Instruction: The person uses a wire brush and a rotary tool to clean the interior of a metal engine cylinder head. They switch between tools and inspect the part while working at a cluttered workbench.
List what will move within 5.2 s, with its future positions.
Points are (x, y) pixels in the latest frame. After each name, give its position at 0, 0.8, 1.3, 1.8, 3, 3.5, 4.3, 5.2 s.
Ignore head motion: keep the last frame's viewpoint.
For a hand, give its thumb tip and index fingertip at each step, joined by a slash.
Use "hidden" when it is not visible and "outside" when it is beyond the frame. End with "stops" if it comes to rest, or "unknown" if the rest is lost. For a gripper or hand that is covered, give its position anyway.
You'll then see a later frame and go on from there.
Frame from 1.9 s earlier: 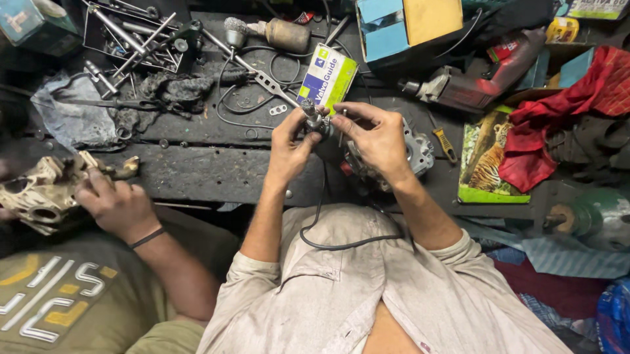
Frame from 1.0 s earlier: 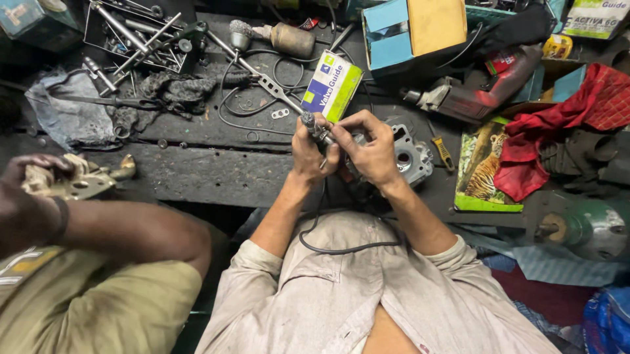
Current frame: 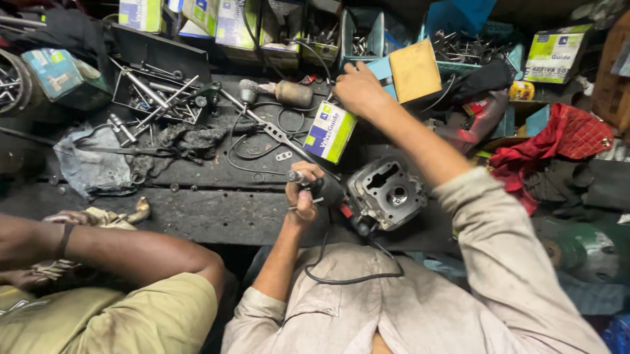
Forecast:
T-shaped metal chuck key: (306, 204) (311, 198) (327, 185) (327, 187) (323, 198) (324, 197) (321, 195) (312, 197)
short thick steel rod: (334, 92) (331, 74) hidden hidden hidden hidden hidden (348, 154)
left hand: (308, 191)/(311, 179) (315, 184)/(318, 174) (327, 171)/(327, 158) (327, 172)/(326, 160) (320, 183)/(317, 173) (322, 184)/(319, 173) (320, 180)/(314, 169) (315, 181)/(315, 163)
right hand: (344, 96)/(346, 97) (341, 82)/(341, 68) (452, 133)/(435, 124) (442, 231)/(429, 230) (366, 215)/(368, 222) (360, 222)/(366, 225) (450, 233)/(433, 234) (328, 185)/(338, 184)

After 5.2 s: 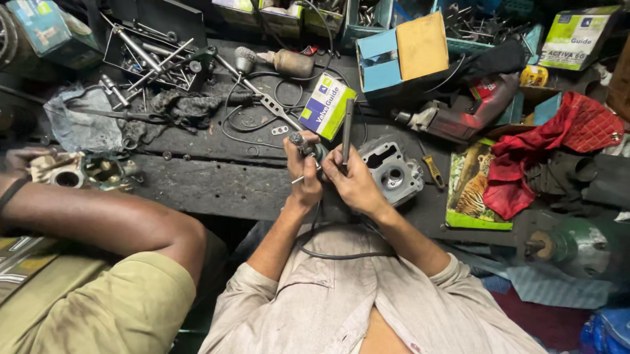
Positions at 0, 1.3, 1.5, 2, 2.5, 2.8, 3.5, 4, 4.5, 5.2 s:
dark grey corded drill: (323, 169) (330, 165) (331, 168) (330, 166) (331, 167) (331, 170) (327, 167) (329, 169) (325, 171) (358, 172)
T-shaped metal chuck key: (307, 174) (321, 173) (323, 169) (320, 168) (321, 172) (321, 172) (320, 173) (326, 158) (374, 148) hidden
short thick steel rod: (348, 131) (341, 169) (343, 168) (346, 167) (349, 165) (351, 164) (307, 94) stops
left hand: (311, 158)/(313, 138) (322, 156)/(318, 141) (320, 158)/(316, 141) (315, 158)/(311, 133) (316, 155)/(312, 132) (317, 157)/(314, 134) (318, 156)/(314, 136) (337, 172)/(307, 138) (323, 167)/(315, 141) (392, 188)/(382, 161)
right hand: (324, 163)/(335, 161) (352, 186)/(355, 189) (386, 186)/(379, 197) (426, 203)/(412, 206) (405, 206)/(404, 209) (356, 184)/(356, 191) (336, 132)/(332, 129) (339, 138)/(336, 144) (372, 136)/(359, 138) (345, 218)/(356, 194)

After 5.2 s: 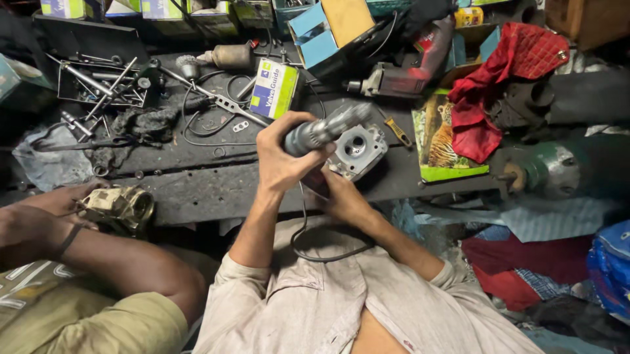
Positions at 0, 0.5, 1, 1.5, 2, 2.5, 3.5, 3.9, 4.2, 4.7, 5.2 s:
dark grey corded drill: (303, 144) (354, 173) (507, 214) (513, 229) (462, 218) (456, 216) (462, 127) (402, 97) (371, 169) (435, 187) (451, 211)
silver engine cylinder head: (354, 149) (354, 149) (354, 149) (355, 136) (359, 148) (389, 144) (380, 156) (380, 158) (378, 143) (378, 148) (383, 152)
left hand: (329, 149)/(315, 125) (347, 135)/(389, 130) (487, 210)/(502, 162) (363, 104)/(371, 98) (328, 138)/(336, 130) (380, 173)/(367, 133) (363, 186)/(352, 125) (363, 188)/(351, 125) (356, 175)/(353, 124) (360, 177)/(353, 122) (373, 98)/(385, 102)
right hand: (310, 194)/(314, 168) (376, 235)/(361, 198) (462, 232)/(473, 206) (484, 260)/(492, 245) (456, 260)/(460, 242) (461, 258)/(466, 228) (503, 151)/(487, 133) (433, 105)/(430, 91) (384, 181)/(390, 162) (441, 227)/(451, 184) (457, 252)/(460, 232)

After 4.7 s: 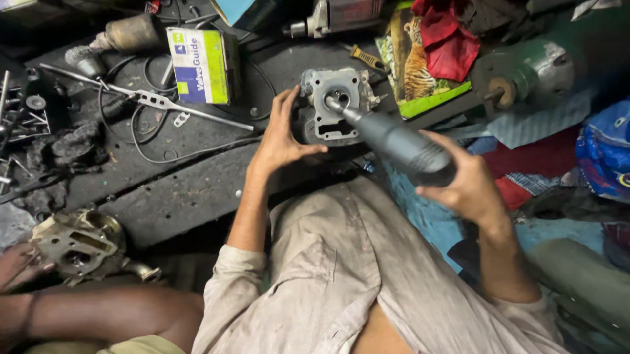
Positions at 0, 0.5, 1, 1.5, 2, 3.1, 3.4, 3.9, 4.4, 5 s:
dark grey corded drill: (406, 148) (430, 161) (398, 140) (350, 188) (379, 201) (266, 112) (327, 166) (389, 63) (267, 105) (373, 157)
silver engine cylinder head: (337, 105) (344, 111) (320, 112) (308, 101) (303, 98) (317, 131) (315, 105) (315, 115) (317, 117) (315, 110)
left hand: (324, 150)/(296, 88) (310, 52)/(327, 49) (289, 82)/(297, 67) (270, 82)/(280, 70) (265, 79)/(289, 75) (250, 76)/(282, 63) (245, 74)/(282, 68) (249, 76)/(283, 69) (273, 82)/(269, 60) (249, 68)/(286, 63)
right hand: (421, 192)/(424, 140) (445, 205)/(445, 181) (423, 182)/(411, 122) (356, 227)/(374, 174) (368, 240)/(396, 197) (299, 117)/(270, 65) (354, 207)/(341, 137) (440, 85)/(429, 56) (275, 88)/(263, 51) (395, 199)/(398, 143)

